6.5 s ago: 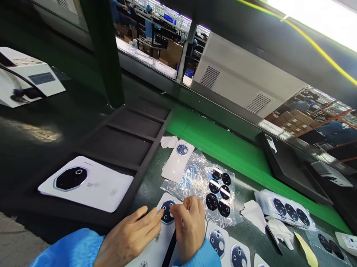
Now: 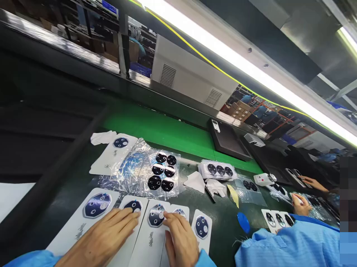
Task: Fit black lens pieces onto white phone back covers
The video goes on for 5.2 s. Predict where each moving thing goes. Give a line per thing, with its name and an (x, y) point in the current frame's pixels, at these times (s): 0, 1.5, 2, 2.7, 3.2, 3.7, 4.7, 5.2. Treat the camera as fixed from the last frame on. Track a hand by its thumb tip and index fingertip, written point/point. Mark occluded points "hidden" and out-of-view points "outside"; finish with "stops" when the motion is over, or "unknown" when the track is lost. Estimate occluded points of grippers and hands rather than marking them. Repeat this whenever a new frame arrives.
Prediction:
blue protective film: (98, 205) (98, 205) (98, 205) (98, 205) (98, 205) (98, 205) (100, 201) (63, 223)
left hand: (124, 226)/(139, 224) (83, 214)/(106, 208) (81, 204)/(104, 205) (86, 202)/(106, 202) (100, 189)/(108, 191) (102, 187)/(105, 194) (84, 199)/(96, 209) (60, 213)/(59, 226)

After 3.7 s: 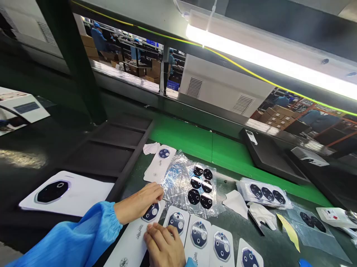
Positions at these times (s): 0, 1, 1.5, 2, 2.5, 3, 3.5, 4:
blue protective film: (151, 211) (151, 209) (130, 226) hidden hidden hidden hidden hidden
blue protective film: (176, 222) (176, 222) (176, 222) (176, 222) (176, 222) (179, 226) outside hidden
left hand: (153, 196)/(156, 204) (142, 206)/(150, 216) (130, 216)/(129, 227) (175, 215)/(183, 218) (177, 208)/(182, 218) (170, 224)/(180, 234) outside (196, 223)/(204, 228)
right hand: (151, 237)/(144, 234) (150, 240)/(144, 234) (135, 254)/(145, 228) (177, 264)/(168, 260) (180, 264)/(165, 263) (181, 251)/(172, 262) outside/(178, 255) outside

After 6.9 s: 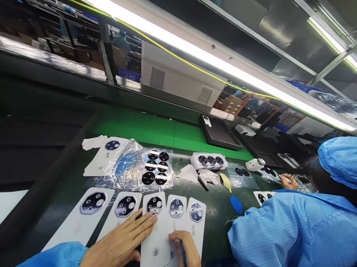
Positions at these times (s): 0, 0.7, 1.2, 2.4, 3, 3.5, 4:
blue protective film: (176, 208) (176, 208) (176, 208) (170, 242) (203, 248) hidden hidden
stack of blue protective films: (182, 252) (176, 258) (176, 255) (177, 262) (198, 252) (206, 252) hidden
left hand: (142, 255)/(160, 228) (168, 208)/(179, 208) (174, 205)/(182, 204) unknown
right hand: (179, 240)/(170, 240) (175, 247)/(166, 246) (177, 245)/(167, 241) (181, 253)/(168, 245) (192, 238)/(179, 241) (199, 245)/(193, 234) (196, 249)/(185, 241)

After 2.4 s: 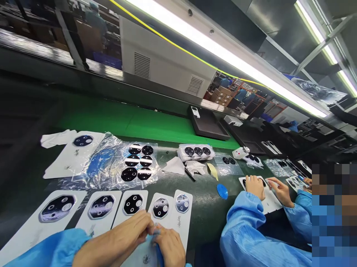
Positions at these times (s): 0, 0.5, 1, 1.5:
blue protective film: (155, 234) (190, 238) hidden hidden
stack of blue protective films: (160, 254) (182, 241) (190, 240) hidden
right hand: (163, 246)/(151, 238) (177, 229)/(164, 232) (183, 234)/(179, 223) (180, 239)/(170, 232)

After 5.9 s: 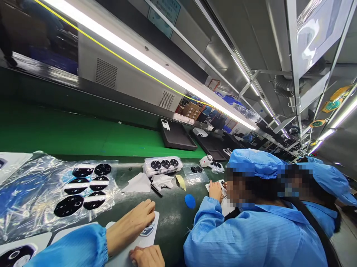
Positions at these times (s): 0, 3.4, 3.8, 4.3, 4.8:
white phone back cover: (142, 239) (144, 235) (68, 258) (50, 254) (43, 255)
left hand: (148, 212)/(148, 224) outside/(120, 229) (62, 264)/(72, 227) (35, 255)/(51, 219) (31, 253)/(54, 214)
right hand: (136, 249)/(129, 255) (158, 200)/(159, 209) (86, 210)/(91, 218) (98, 204)/(95, 190) (99, 204)/(99, 189)

